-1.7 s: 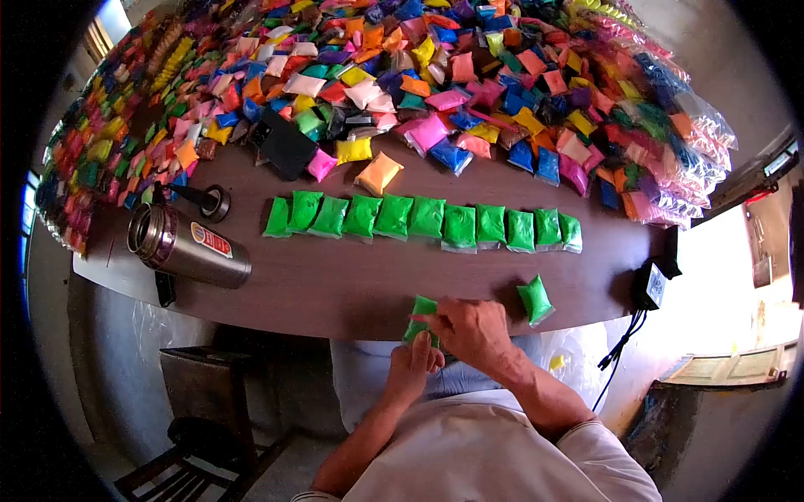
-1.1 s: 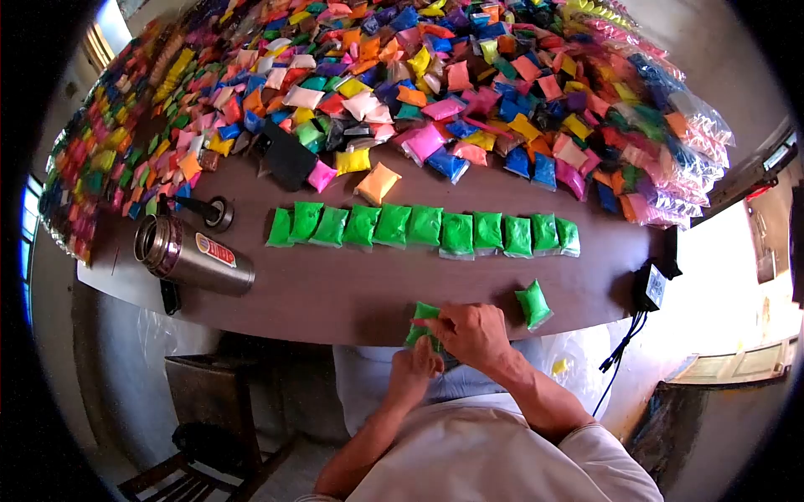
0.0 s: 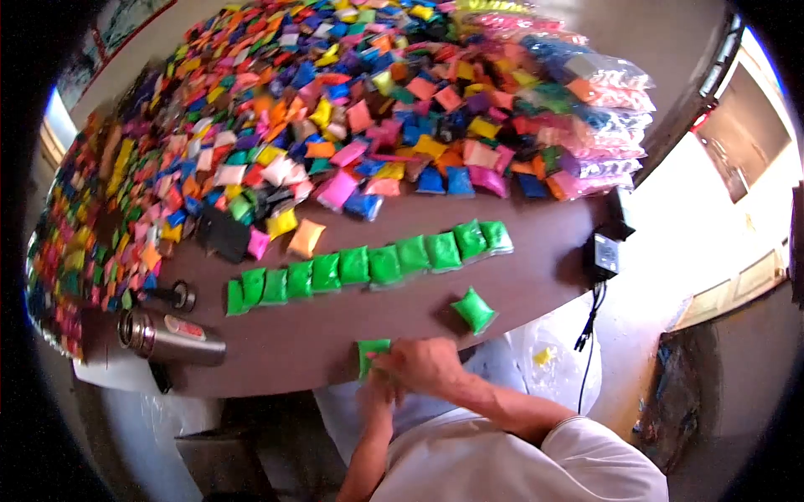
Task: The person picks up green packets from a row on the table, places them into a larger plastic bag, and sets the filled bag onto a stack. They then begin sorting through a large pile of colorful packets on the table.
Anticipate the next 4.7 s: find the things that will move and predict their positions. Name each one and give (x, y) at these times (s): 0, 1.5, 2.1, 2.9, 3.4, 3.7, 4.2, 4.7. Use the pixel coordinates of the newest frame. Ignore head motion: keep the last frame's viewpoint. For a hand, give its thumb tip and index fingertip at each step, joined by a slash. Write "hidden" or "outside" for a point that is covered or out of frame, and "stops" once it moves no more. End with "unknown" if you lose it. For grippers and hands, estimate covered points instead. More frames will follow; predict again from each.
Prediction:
green packet: (372, 358) (518, 232) stops
green packet: (474, 310) (467, 315) (402, 358) (394, 353) (408, 354) (402, 355) (402, 360) (394, 351)
pink plastic knife tool: (374, 355) (471, 300) (408, 350) (406, 326) (425, 324) (417, 334) (404, 330) (405, 341)
left hand: (377, 366)/(388, 383) (419, 377)/(416, 399) (398, 369)/(416, 389) (381, 364)/(398, 392) (371, 368)/(414, 376) (374, 367)/(410, 363) (389, 370)/(414, 390) (387, 366)/(413, 378)
right hand: (381, 360)/(404, 360) (472, 305)/(482, 301) (407, 359)/(420, 354) (401, 335)/(398, 344) (406, 354)/(405, 363) (398, 357)/(398, 365) (395, 350)/(398, 360) (394, 359)/(395, 370)

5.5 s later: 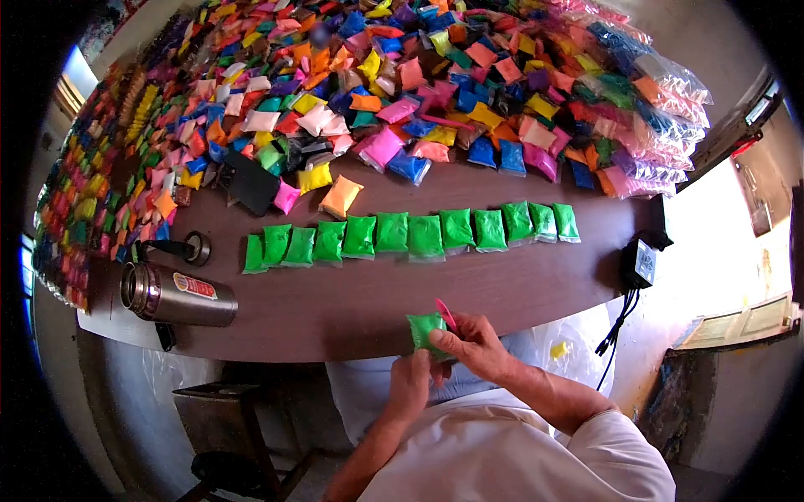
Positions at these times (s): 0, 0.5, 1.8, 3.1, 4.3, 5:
green packet: (427, 334) (424, 336) (432, 328) (590, 223) stops
pink plastic knife tool: (446, 314) (446, 309) (451, 311) (610, 206) (532, 207) (454, 212)
left hand: (423, 349)/(440, 371) (410, 347)/(431, 374) (426, 345)/(445, 364) (362, 304)/(374, 335) (383, 320)/(385, 335) (395, 319)/(391, 329)
right hand: (435, 335)/(429, 342) (452, 318)/(439, 337) (435, 334)/(434, 343) (594, 214)/(603, 217) (522, 225)/(537, 220) (461, 229)/(472, 226)

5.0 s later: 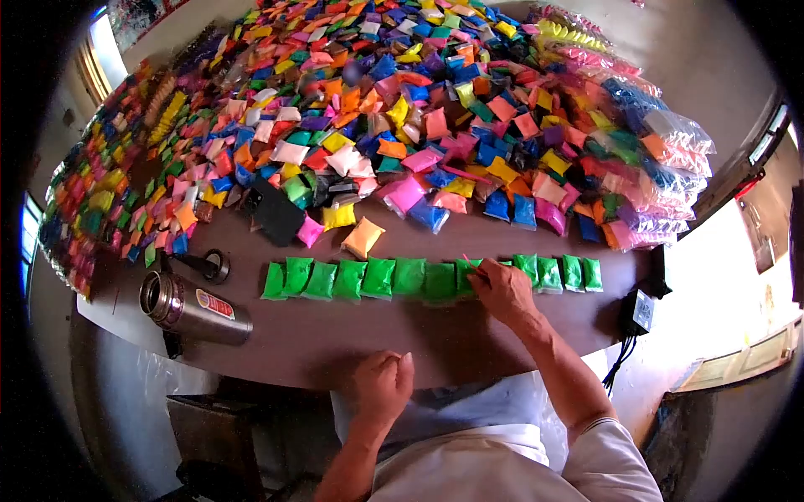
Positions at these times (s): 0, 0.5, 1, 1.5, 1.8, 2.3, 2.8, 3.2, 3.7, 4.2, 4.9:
pink plastic knife tool: (469, 261) (409, 271) hidden hidden hidden (292, 273) (406, 331) (408, 347) (411, 339) (426, 339) hidden
left hand: (408, 356)/(403, 365) (412, 357)/(403, 368) (411, 359)/(405, 367) (414, 358)/(404, 369) (411, 360)/(404, 368) (413, 362)/(407, 371) (424, 373)/(408, 383) (414, 371)/(412, 367) (424, 353)/(416, 354) (421, 354)/(413, 363) (421, 352)/(409, 375)
right hand: (474, 277)/(484, 275) (412, 283)/(420, 276) (359, 277)/(358, 263) (320, 277)/(316, 261) (310, 287)/(302, 273) (308, 283)/(310, 277) (414, 344)/(420, 341) (420, 359)/(428, 352) (426, 354)/(434, 347) (437, 353)/(439, 335) (528, 280)/(530, 256)

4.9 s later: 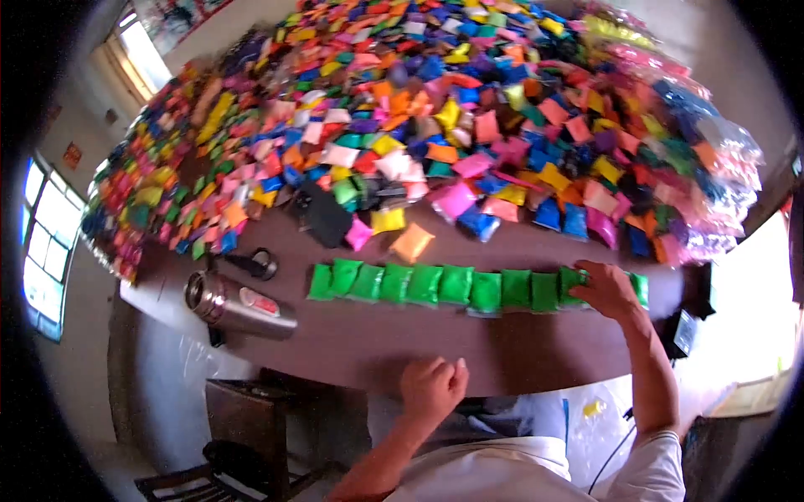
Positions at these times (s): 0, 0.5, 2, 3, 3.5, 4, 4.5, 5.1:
green packet: (573, 286) (577, 260) (519, 161) stops
pink plastic knife tool: hidden hidden (640, 266) (635, 262) (638, 283) stops
black box with fan and cables: (681, 334) (681, 334) (681, 334) (681, 334) (684, 333) (689, 304) stops
right hand: (573, 294)/(577, 269) (578, 269)/(591, 257) (639, 275)/(642, 269) (640, 272)/(643, 267) (686, 339)/(709, 341) (691, 307)/(703, 305) (628, 369)/(625, 375) (568, 432)/(563, 433)

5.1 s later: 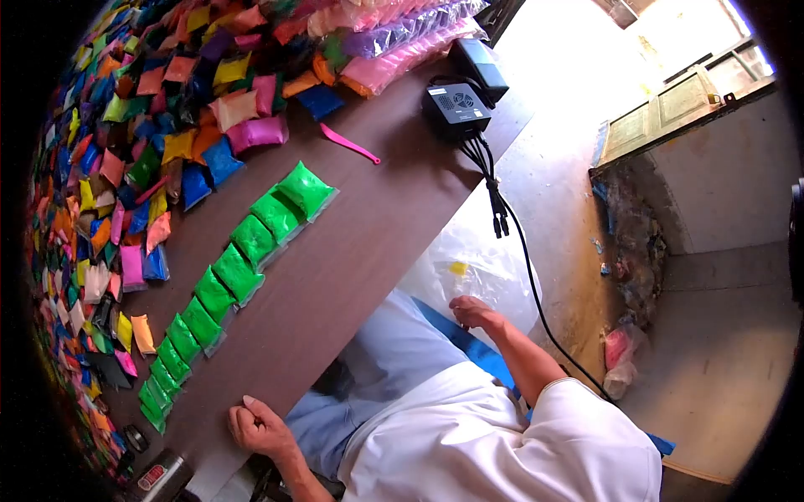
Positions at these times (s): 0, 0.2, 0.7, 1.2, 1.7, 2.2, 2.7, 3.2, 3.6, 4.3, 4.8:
clear plastic bag: hidden hidden hidden hidden hidden (463, 272) (457, 276) (415, 346) (398, 371) (356, 479) (325, 495)
left hand: (244, 397)/(256, 419) (246, 396)/(256, 419) (243, 396)/(256, 418) (242, 395)/(256, 418) (241, 396)/(254, 419) (241, 397)/(255, 420) (243, 399)/(256, 419) (312, 390)/(313, 398) (343, 397)/(355, 400) (294, 484)/(316, 478) outside
right hand: (454, 310)/(452, 312) (441, 309)/(442, 310) (438, 298)/(439, 300) (453, 317)/(452, 315) (478, 284)/(477, 287) (476, 279)/(475, 291) (468, 307)/(468, 308) (425, 411)/(442, 411) (386, 456)/(368, 451) (411, 493)/(397, 476) (382, 458)/(361, 432)

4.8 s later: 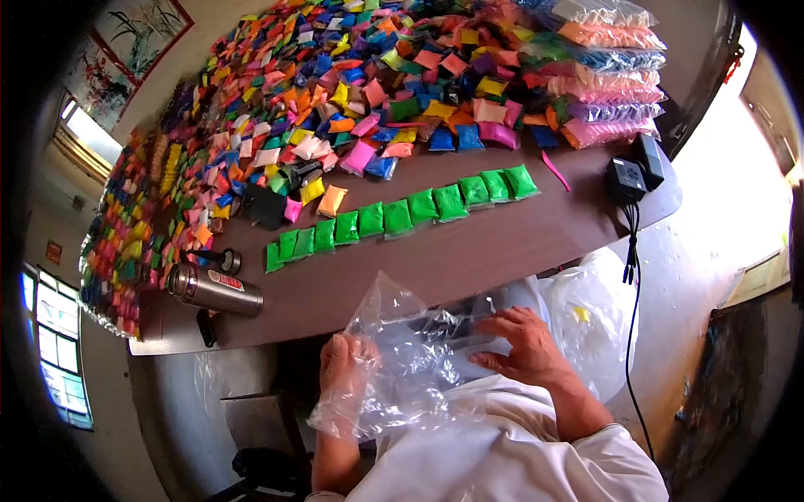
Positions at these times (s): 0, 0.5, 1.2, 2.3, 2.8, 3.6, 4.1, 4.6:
clear plastic bag: (402, 364) (405, 346) (415, 339) (411, 332) (446, 301) (454, 249) (449, 272) (440, 256)
left hand: (335, 337)/(355, 359) (321, 325)/(345, 342) (354, 312)/(370, 339) (362, 306)/(378, 332) (359, 295)/(391, 322) (378, 284)/(372, 275) (373, 285)/(375, 279) (374, 287)/(375, 284)
right hand: (474, 360)/(479, 328) (508, 337)/(503, 324) (432, 382)/(417, 321) (463, 399)/(449, 357) (429, 359)/(437, 342) (404, 284)/(397, 260) (380, 298)/(369, 286) (372, 288)/(380, 290)

